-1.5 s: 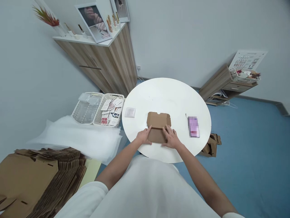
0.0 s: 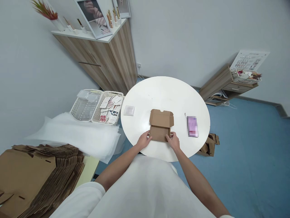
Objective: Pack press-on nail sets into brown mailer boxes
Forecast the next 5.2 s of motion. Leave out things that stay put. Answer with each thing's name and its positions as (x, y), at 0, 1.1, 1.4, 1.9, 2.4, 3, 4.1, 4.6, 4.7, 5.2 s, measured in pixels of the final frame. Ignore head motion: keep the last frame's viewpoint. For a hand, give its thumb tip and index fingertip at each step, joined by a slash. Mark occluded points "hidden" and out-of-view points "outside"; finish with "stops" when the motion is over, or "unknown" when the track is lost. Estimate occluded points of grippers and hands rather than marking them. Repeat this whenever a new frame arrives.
white wrapped nail set packet: (129, 111) (129, 111) (129, 111) (129, 111) (135, 116) (166, 131) (163, 132) stops
left hand: (151, 138)/(150, 131) (140, 129)/(138, 126) (127, 118)/(124, 113) (127, 114)/(126, 111) (132, 119)/(132, 116) (160, 133)/(160, 129) (154, 127)/(151, 125) (149, 114)/(154, 117) (147, 115)/(155, 118) (148, 120)/(154, 126)
right hand: (168, 136)/(170, 134) (156, 134)/(157, 128) (137, 120)/(138, 118) (133, 113)/(136, 111) (140, 120)/(143, 117) (170, 135)/(169, 131) (173, 131)/(176, 128) (178, 121)/(174, 118) (178, 123)/(173, 119) (182, 127)/(172, 129)

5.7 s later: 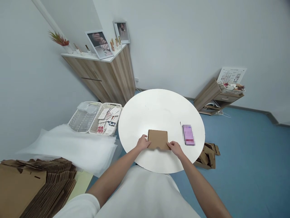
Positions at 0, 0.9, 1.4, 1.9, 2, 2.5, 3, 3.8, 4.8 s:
brown cardboard mailer box: (158, 139) (158, 140) (159, 139) (159, 138) (159, 138) (158, 139) (158, 140) (156, 149) (167, 148)
left hand: (150, 142)/(147, 138) (148, 142)/(150, 139) (152, 141)/(150, 134) (150, 139)/(151, 132) (150, 138)/(151, 131) (149, 135)/(149, 132) (149, 138)/(149, 134) (151, 150)/(145, 145) (165, 148)/(163, 141)
right hand: (168, 143)/(170, 147) (168, 144)/(169, 143) (170, 139)/(168, 137) (170, 135)/(168, 139) (170, 135)/(168, 138) (169, 139)/(168, 136) (168, 140)/(167, 136) (171, 151)/(173, 147) (183, 155)/(184, 150)

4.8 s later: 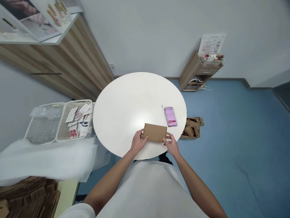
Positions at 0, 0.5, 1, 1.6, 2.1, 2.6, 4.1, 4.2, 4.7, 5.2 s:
brown cardboard mailer box: (155, 133) (190, 134) (193, 129) stops
card of pink press-on nails: hidden hidden hidden hidden hidden hidden (84, 133) (82, 132) (92, 131) (122, 137)
left hand: (147, 137)/(144, 130) (205, 133)/(201, 125) (199, 135)/(197, 130) (157, 142)/(156, 139) (135, 144)/(135, 140) (110, 161)/(106, 158) (80, 136)/(80, 129) (78, 132)/(77, 127) (88, 128)/(88, 125) (117, 138)/(117, 135)
right hand: (164, 139)/(166, 133) (216, 137)/(218, 135) (212, 140)/(212, 137) (169, 126)/(169, 120) (159, 129)/(159, 124) (127, 143)/(123, 141) (86, 129)/(84, 129) (83, 128)/(81, 128) (93, 127)/(96, 124) (127, 134)/(127, 130)

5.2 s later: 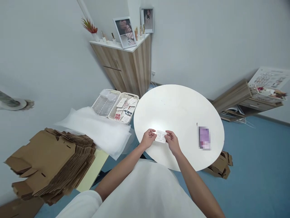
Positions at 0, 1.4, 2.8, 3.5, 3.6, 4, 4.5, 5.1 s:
card of pink press-on nails: (160, 136) (166, 138) (142, 124) (141, 123) (141, 122) (141, 120) stops
left hand: (157, 135)/(155, 132) (163, 136)/(162, 138) (140, 126)/(140, 122) (139, 129)/(139, 121) (139, 128)/(139, 120) (138, 127)/(139, 119) (139, 127)/(138, 119) (134, 133)/(131, 123)
right hand: (167, 135)/(166, 132) (171, 147)/(171, 133) (142, 126)/(145, 122) (140, 127)/(146, 123) (140, 125)/(146, 121) (140, 123)/(146, 119) (140, 124)/(145, 119) (141, 127)/(145, 122)

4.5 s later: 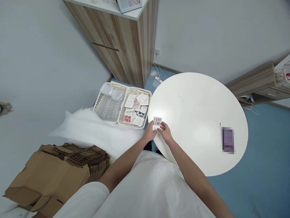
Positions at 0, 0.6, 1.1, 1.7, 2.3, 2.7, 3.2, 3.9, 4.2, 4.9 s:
clear hinged plastic case: hidden hidden hidden hidden (117, 96) (115, 99) (117, 126) (178, 157) (198, 157) (201, 153)
left hand: (155, 131)/(153, 121) (152, 140)/(147, 129) (126, 154)/(125, 143) (115, 117)/(112, 114) (119, 103)/(113, 98) (118, 107)/(112, 101) (113, 132)/(111, 127) (177, 155)/(175, 148) (195, 160)/(192, 155) (199, 165)/(198, 141)
right hand: (158, 129)/(162, 122) (161, 134)/(163, 125) (147, 141)/(146, 137) (129, 109)/(129, 107) (122, 98)/(120, 92) (121, 103)/(119, 98) (122, 132)/(125, 124) (186, 156)/(184, 145) (208, 154)/(205, 144) (210, 159)/(207, 152)

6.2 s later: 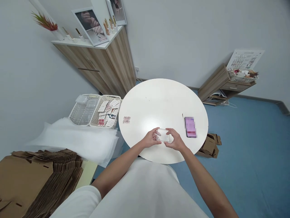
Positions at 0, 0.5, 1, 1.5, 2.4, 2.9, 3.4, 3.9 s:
clear hinged plastic case: (163, 135) (162, 137) (162, 135) (161, 133) (159, 134) (160, 132) stops
left hand: (162, 143)/(161, 128) (157, 143)/(157, 135) (157, 147)/(157, 138) (157, 144)/(157, 136) (154, 145)/(153, 138) (155, 143)/(155, 135) (155, 143)/(154, 135) (141, 138)/(141, 134)
right hand: (166, 143)/(167, 135) (166, 141)/(166, 135) (166, 126)/(163, 134) (166, 143)/(167, 136) (162, 145)/(165, 138) (163, 143)/(165, 136) (164, 142)/(165, 136) (157, 138)/(156, 134)

